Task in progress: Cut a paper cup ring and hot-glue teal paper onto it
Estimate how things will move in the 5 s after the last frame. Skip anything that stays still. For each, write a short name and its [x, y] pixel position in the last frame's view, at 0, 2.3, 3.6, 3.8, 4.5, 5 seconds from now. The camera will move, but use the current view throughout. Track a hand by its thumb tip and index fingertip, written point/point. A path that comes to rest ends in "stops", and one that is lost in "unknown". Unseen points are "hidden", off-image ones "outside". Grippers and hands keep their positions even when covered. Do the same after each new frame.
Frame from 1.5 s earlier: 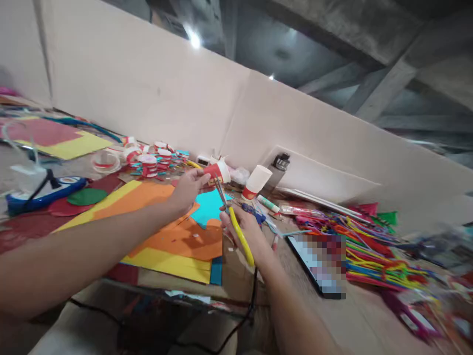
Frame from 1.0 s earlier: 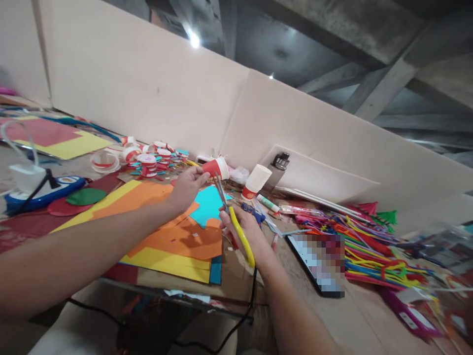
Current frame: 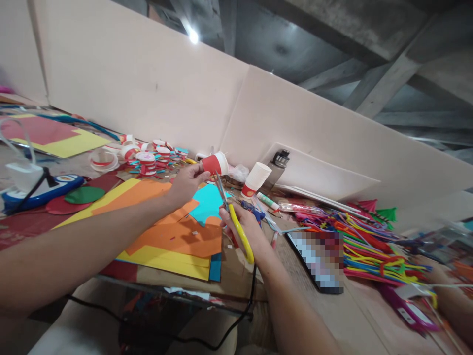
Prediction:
red paper cup / cup ring: [215, 165] [214, 165] [214, 167] [216, 168] [218, 172] [217, 175]

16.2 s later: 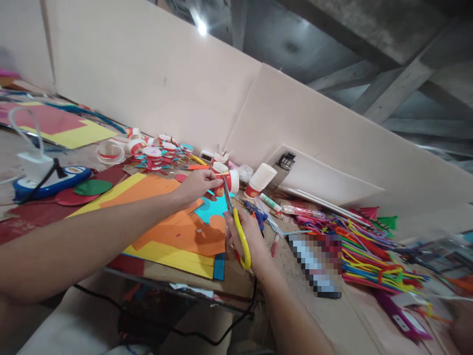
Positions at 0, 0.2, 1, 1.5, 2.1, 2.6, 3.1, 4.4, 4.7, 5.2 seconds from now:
yellow-handled scissors: [234, 216] [235, 216] [234, 216] [235, 217] [237, 217] [238, 215] [241, 212] [245, 190] [255, 193] [255, 196]
red paper cup / cup ring: [227, 182] [226, 182] [222, 185] [222, 185] [215, 196] [217, 196] hidden [225, 193] [241, 197] [242, 198]
curled red and white cup offcut: hidden hidden hidden hidden hidden hidden [197, 138] [118, 150] stops
left hand: [227, 181]/[217, 184] [226, 182]/[217, 185] [223, 182]/[215, 186] [224, 183]/[215, 185] [220, 187]/[217, 189] [219, 203]/[211, 200] [197, 147]/[193, 145] [231, 197]/[226, 201] [219, 183]/[217, 180] [174, 165]/[170, 159]
right hand: [225, 213]/[228, 224] [226, 213]/[227, 224] [225, 215]/[228, 226] [225, 214]/[228, 226] [228, 212]/[228, 223] [225, 211]/[229, 220] [227, 209]/[230, 217] [231, 191]/[238, 183] [242, 194]/[249, 188] [241, 197]/[249, 190]

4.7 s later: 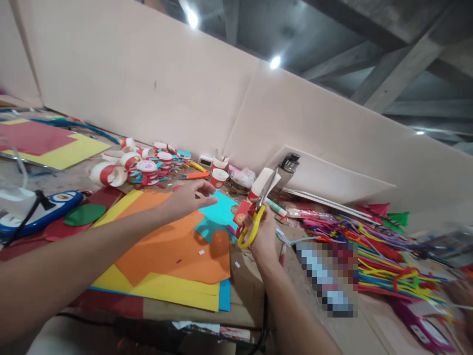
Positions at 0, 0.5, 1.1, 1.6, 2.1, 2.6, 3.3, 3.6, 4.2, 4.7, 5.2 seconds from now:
yellow-handled scissors: [259, 209] [258, 211] [254, 212] [244, 216] [239, 219] [234, 221] [228, 222] stops
red paper cup / cup ring: [243, 213] [244, 215] [240, 216] [228, 221] [210, 206] [205, 194] [203, 194] [206, 196] [203, 195] stops
left hand: [219, 201]/[216, 195] [170, 180]/[165, 173] [229, 219]/[239, 197] [230, 222]/[232, 215] [222, 199]/[218, 204] [213, 190]/[212, 196] [215, 188]/[210, 191] [215, 193]/[210, 193] [214, 188]/[209, 190] [214, 195]/[209, 191] [215, 191]/[211, 195]
right hand: [244, 211]/[251, 202] [243, 214]/[251, 204] [241, 214]/[247, 205] [227, 220]/[234, 207] unknown

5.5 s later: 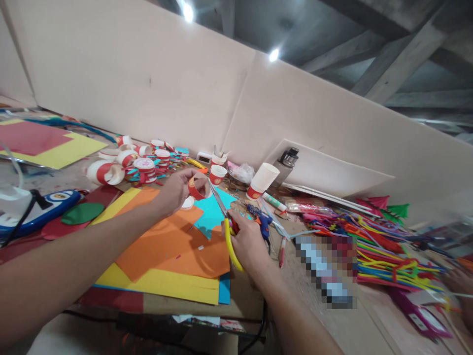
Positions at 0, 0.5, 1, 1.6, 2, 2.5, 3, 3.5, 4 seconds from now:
left hand: [210, 180]/[205, 185] [210, 186]/[206, 193] [208, 180]/[205, 183] [210, 186]/[206, 191] [208, 180]/[204, 183] [215, 186]/[207, 193] [210, 184]/[204, 191] [215, 192]/[207, 196] [211, 183]/[204, 191]

